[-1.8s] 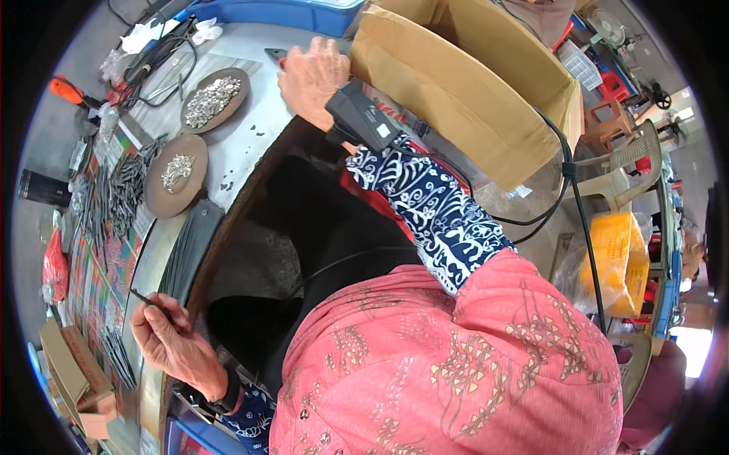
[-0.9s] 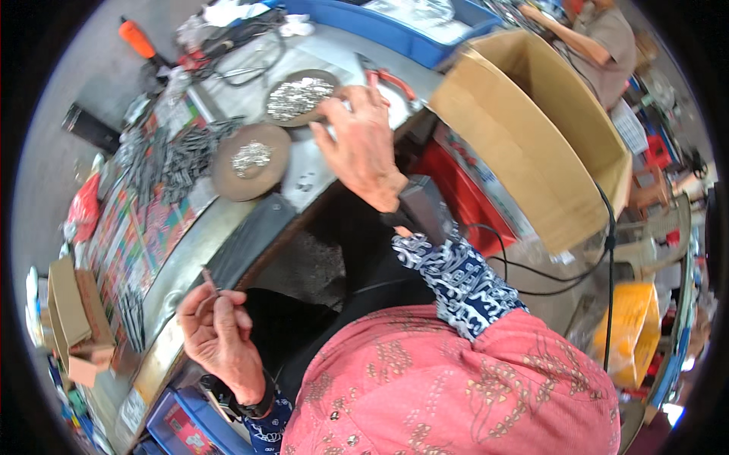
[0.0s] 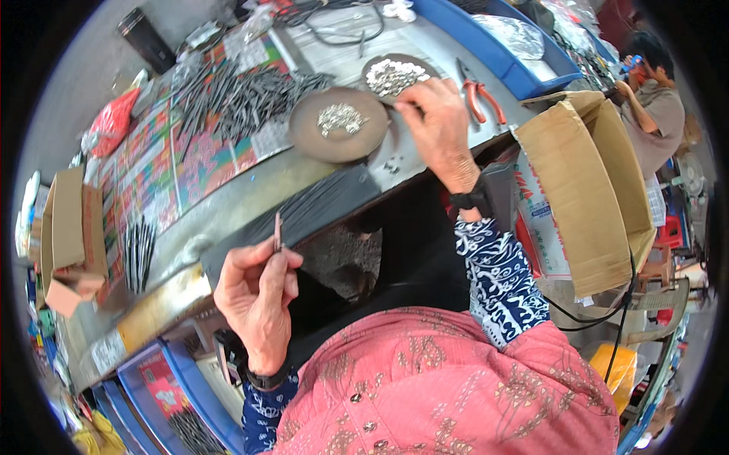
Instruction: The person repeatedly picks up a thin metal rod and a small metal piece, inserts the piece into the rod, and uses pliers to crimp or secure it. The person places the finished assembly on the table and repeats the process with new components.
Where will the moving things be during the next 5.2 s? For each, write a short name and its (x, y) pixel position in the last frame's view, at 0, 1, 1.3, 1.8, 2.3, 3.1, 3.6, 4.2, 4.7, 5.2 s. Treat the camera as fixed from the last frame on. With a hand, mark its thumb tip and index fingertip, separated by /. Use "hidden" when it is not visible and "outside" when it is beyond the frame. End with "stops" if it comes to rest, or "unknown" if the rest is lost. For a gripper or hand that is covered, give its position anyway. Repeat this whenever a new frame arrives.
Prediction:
thin dark metal rod assembly: (278, 235) (283, 255) (284, 261) (290, 261) (277, 257) (281, 258) (278, 257) (276, 251) (280, 247) (282, 245)
small silver metal clip: (395, 105) (283, 282) (284, 277) (286, 281) (279, 270) (288, 269) (281, 267) hidden hidden hidden
left hand: (277, 256)/(269, 245) (280, 285)/(276, 275) (280, 286)/(276, 273) (282, 280)/(282, 268) (275, 281)/(272, 268) (279, 285)/(276, 272) (274, 281)/(272, 269) (275, 280)/(273, 273) (278, 274)/(275, 270) (280, 273)/(277, 269)
right hand: (400, 102)/(405, 101) (293, 277)/(291, 270) (291, 279)/(295, 260) (301, 270)/(307, 249) (287, 266)/(288, 265) (272, 287)/(270, 221) (278, 257)/(294, 213) (270, 270)/(291, 262) (274, 264)/(293, 261) (274, 261)/(293, 257)

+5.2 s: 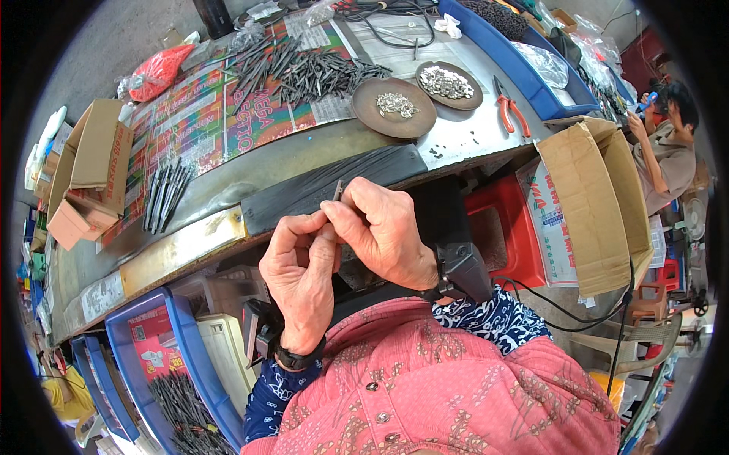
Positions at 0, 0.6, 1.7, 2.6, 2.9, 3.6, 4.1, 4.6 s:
thin dark metal rod assembly: (337, 196) (346, 214) (339, 166) (239, 175) (166, 192) (170, 183) hidden hidden
left hand: (328, 224)/(326, 219) (342, 233)/(339, 220) (320, 188)/(330, 175) (233, 188)/(233, 184) (171, 204)/(167, 203) (166, 199)/(165, 197) (190, 197)/(187, 191) (226, 189)/(222, 182)
right hand: (327, 208)/(344, 209) (340, 185)/(365, 198) (370, 158)/(386, 168) (376, 159)/(388, 169) (375, 158)/(387, 170) (416, 130)/(425, 125) (393, 145)/(405, 119) (399, 146)/(407, 121)

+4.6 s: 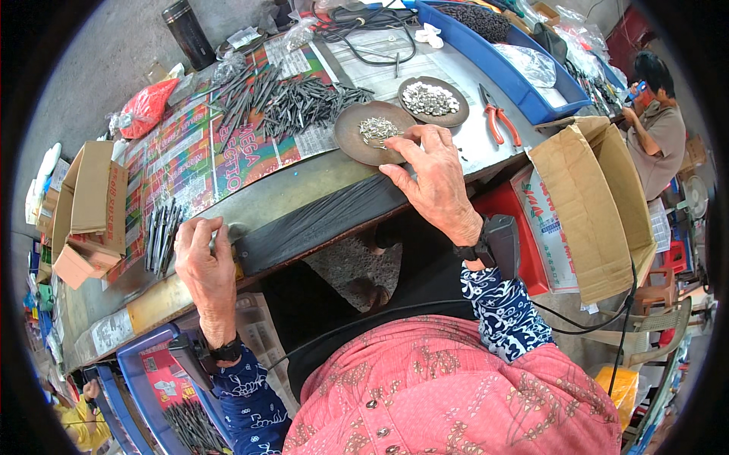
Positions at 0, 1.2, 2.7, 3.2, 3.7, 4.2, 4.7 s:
thin dark metal rod: hidden hidden hidden (237, 118) (223, 145) (283, 227) (282, 214)
tiny metal pin: hidden (389, 160) (388, 162) (387, 162) (394, 156) (378, 170) (355, 199)
left hand: (221, 229)/(216, 222) (262, 137)/(257, 136) (241, 127)/(238, 119) (225, 132)/(228, 126) (203, 156)/(206, 149) (264, 220)/(267, 209) (289, 214)/(278, 200)
right hand: (386, 171)/(392, 144) (395, 164)/(400, 157) (394, 165)/(402, 158) (394, 164)/(401, 158) (402, 158)/(408, 153) (386, 174)/(391, 167) (360, 200)/(364, 191)

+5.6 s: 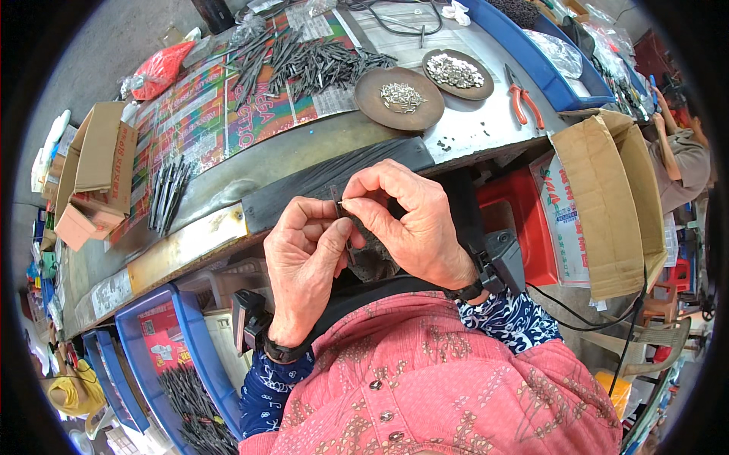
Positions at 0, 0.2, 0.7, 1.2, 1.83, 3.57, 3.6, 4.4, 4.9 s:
thin dark metal rod: (338, 208) (339, 211) (342, 213) (341, 211) (347, 210) (323, 193) (322, 193) (321, 195) (331, 199)
left hand: (345, 219)/(340, 211) (345, 221)/(342, 213) (350, 226)/(343, 216) (348, 225)/(336, 212) (351, 227)/(346, 211) (320, 199)/(320, 197) (320, 198)/(320, 196) (318, 197)/(319, 195) (330, 207)/(326, 196)
right hand: (353, 202)/(357, 196) (353, 203)/(357, 197) (353, 200)/(359, 194) (354, 198)/(358, 190) (354, 190)/(356, 189) (423, 112)/(428, 98) (428, 108)/(433, 95) (449, 100)/(451, 82) (455, 95)/(457, 91)

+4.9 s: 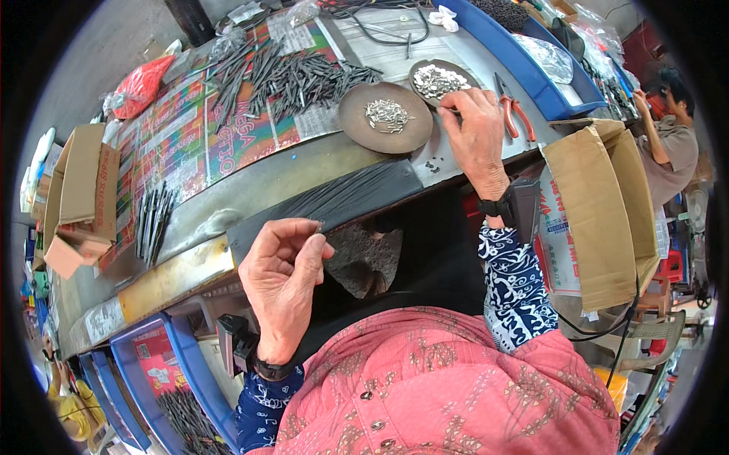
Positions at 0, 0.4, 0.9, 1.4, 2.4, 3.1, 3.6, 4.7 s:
thin dark metal rod: (318, 229) (318, 235) (325, 247) (328, 250) (324, 245) (315, 245) (312, 245) (280, 227)
small silver metal clip: (440, 108) (401, 153) (328, 251) (330, 247) (327, 251) (321, 246) (317, 243) (284, 220)
left hand: (318, 238)/(313, 226) (315, 244)/(312, 224) (318, 258)/(322, 241) (322, 261)/(325, 242) (316, 255)/(317, 242) (311, 256)/(312, 241) (309, 255)/(308, 241) (280, 237)/(277, 227)
right hand: (444, 109)/(445, 104) (412, 156)/(412, 148) (341, 253)/(341, 240) (339, 252)/(340, 242) (338, 253)/(349, 231) (324, 242)/(337, 235) (350, 189)/(354, 160) (327, 90)/(328, 91)

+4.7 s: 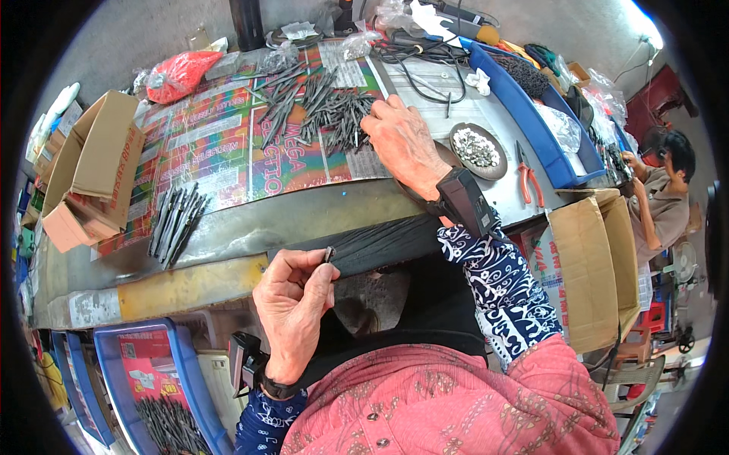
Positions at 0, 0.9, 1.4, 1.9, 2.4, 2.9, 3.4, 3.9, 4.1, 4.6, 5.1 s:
thin dark metal rod: (327, 257) (337, 271) (364, 288) stops
short dark metal strip: hidden (369, 221) (382, 276) (382, 279) (378, 279) (378, 278) (377, 277) (373, 277) (374, 278) (379, 275) (381, 273)
small silver metal clip: (331, 251) (339, 265) (367, 282) stops
left hand: (326, 267)/(323, 257) (337, 281)/(330, 272) (361, 296)/(354, 291) (366, 301)/(359, 293) stops
right hand: (375, 134)/(374, 134) (373, 229)/(374, 214) (391, 259)/(387, 251) (390, 262)/(387, 256) (386, 262)/(383, 256) (385, 260)/(384, 256) (382, 260)/(381, 256) (378, 260)/(379, 258) (378, 264)/(382, 258) (385, 258)/(391, 257) (384, 256)/(382, 262)

